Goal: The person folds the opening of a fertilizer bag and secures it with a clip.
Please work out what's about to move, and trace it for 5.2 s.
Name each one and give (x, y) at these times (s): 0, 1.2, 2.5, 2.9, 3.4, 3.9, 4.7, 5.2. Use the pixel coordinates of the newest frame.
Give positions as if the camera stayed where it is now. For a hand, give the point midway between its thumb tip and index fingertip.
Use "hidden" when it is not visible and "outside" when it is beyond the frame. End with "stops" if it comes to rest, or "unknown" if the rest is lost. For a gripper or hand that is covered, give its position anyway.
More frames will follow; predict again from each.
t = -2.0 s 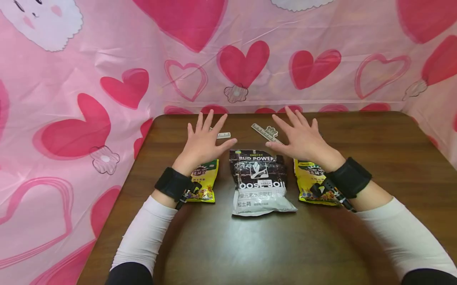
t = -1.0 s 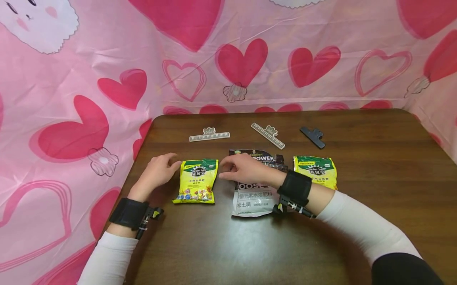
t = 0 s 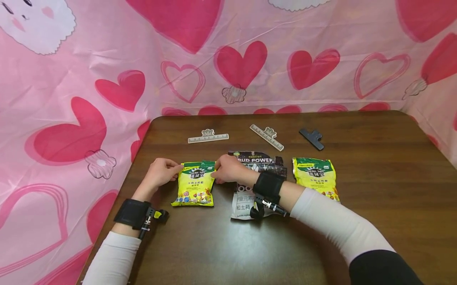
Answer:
yellow and green fertilizer bag: (195, 184) (195, 173) (199, 165) (199, 166) (199, 168) (200, 169) stops
left hand: (176, 168) (174, 155) (171, 151) (174, 152) (180, 158) (180, 161) (180, 162) (184, 163)
right hand: (209, 177) (208, 164) (210, 161) (209, 158) (206, 162) (206, 164) (207, 167) (200, 165)

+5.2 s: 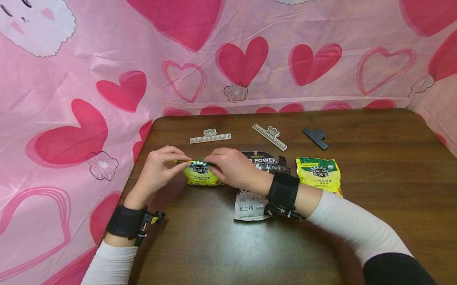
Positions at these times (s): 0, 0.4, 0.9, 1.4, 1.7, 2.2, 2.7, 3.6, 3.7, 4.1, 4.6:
left hand: (186, 164) (187, 165) (188, 166) (190, 166) (190, 167) (190, 169) (188, 169) (183, 171) stops
right hand: (202, 166) (193, 166) (191, 166) (190, 166) (191, 167) (194, 168) (196, 168) (203, 173) (204, 172) (205, 173) (208, 175)

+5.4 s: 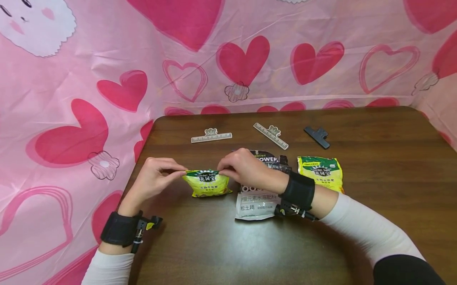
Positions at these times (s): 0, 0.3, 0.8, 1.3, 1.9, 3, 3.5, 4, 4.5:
left hand: (183, 175) (185, 173) (190, 147) (199, 127) (206, 128) (209, 134) (209, 134) (209, 134) (201, 134)

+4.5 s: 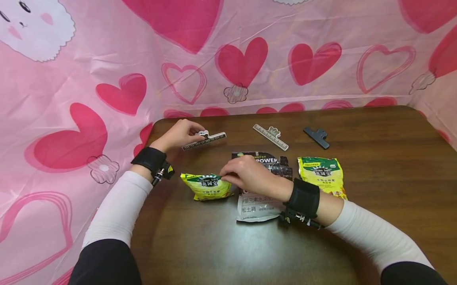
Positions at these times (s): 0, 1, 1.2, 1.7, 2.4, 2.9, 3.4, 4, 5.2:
white piano-key bag clip: (204, 139) (196, 144) (197, 149) (196, 161) (198, 167) (199, 169) (200, 171) (203, 174) (203, 173)
left hand: (201, 136) (192, 141) (193, 147) (192, 160) (196, 164) (197, 167) (198, 169) (202, 171) (201, 173)
right hand: (217, 180) (219, 178) (220, 177) (222, 177) (224, 176) (224, 177) (225, 178) stops

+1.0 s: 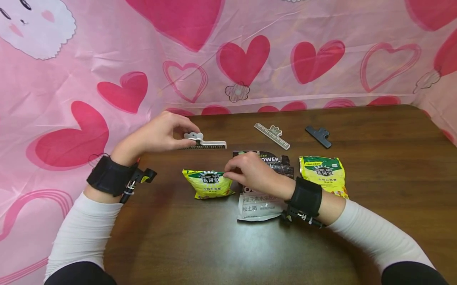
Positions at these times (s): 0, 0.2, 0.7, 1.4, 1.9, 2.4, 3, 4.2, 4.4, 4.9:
white piano-key bag clip: (197, 143) (197, 148) (196, 160) (198, 166) (199, 168) (200, 171) stops
left hand: (193, 140) (194, 146) (193, 159) (197, 163) (198, 166) (199, 168) (203, 170) (202, 172) (202, 174) (196, 174)
right hand: (220, 177) (221, 177) (223, 176) (225, 175) (225, 176) (226, 177) (230, 177) (229, 177) (226, 180) (224, 180)

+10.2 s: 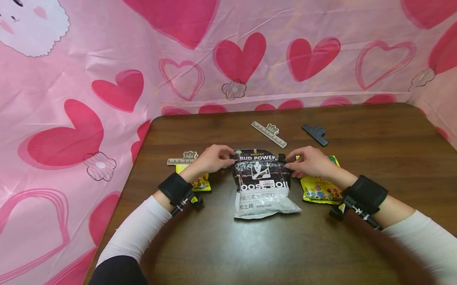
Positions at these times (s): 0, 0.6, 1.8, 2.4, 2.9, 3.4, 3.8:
black and white Bud Power bag: (263, 184) (263, 184) (259, 162) (259, 153) stops
left hand: (232, 159) (235, 161) (225, 146) (225, 145) (227, 146) (230, 146) (231, 149)
right hand: (283, 166) (283, 166) (294, 150) (294, 152) (293, 153) (291, 150) (288, 152)

